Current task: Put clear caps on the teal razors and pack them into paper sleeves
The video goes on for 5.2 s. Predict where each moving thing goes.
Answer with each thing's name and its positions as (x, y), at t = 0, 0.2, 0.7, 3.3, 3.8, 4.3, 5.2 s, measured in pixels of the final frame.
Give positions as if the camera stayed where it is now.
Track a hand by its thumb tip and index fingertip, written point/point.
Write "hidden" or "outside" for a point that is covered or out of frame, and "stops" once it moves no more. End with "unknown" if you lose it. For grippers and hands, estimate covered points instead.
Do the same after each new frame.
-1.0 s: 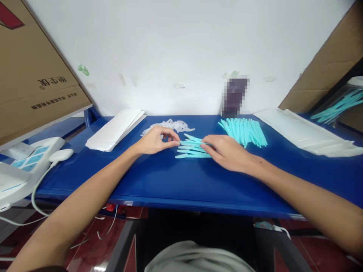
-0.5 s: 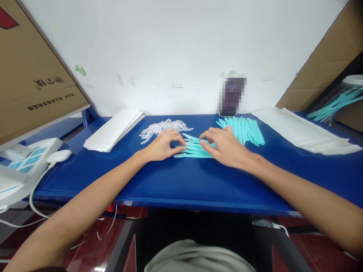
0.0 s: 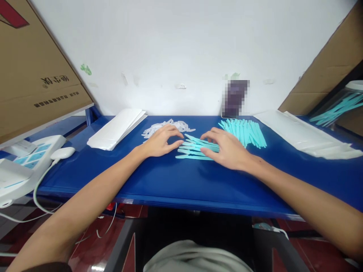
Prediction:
white paper sleeve: (116, 128) (116, 128) (116, 128) (218, 103) (276, 124) (295, 130) (289, 129)
left hand: (183, 143)/(183, 141) (178, 135)/(179, 135) (131, 122)/(118, 115) (201, 99)/(206, 95) (211, 129)/(219, 137) (139, 108)/(145, 111) (174, 134)/(176, 139)
right hand: (200, 150)/(201, 141) (197, 161)/(197, 136) (198, 159)/(200, 150) unknown

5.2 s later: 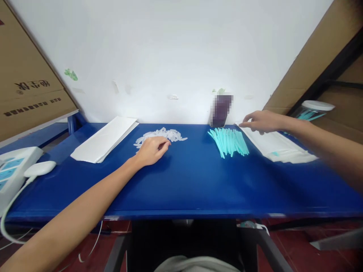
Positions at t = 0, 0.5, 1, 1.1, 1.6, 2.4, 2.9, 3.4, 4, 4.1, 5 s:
bunch of teal razors: hidden (219, 144) (208, 153) (196, 158) (186, 160) (184, 166) (183, 168) stops
left hand: (168, 144)/(170, 148) (166, 142)/(167, 148) (165, 141)/(167, 145) (166, 140)/(168, 144) (183, 166)/(186, 157) (182, 170)/(186, 157) (182, 168)/(184, 157) (182, 173)/(184, 156) (180, 164)/(184, 156) stops
right hand: (235, 126)/(242, 128) (209, 143)/(225, 143) (210, 157)/(219, 154) (203, 163)/(209, 160) (189, 165)/(186, 157) (188, 166)/(182, 154) (189, 167)/(182, 155) (188, 162)/(182, 155) (189, 162)/(182, 155) (189, 161)/(182, 155) (190, 157)/(188, 155)

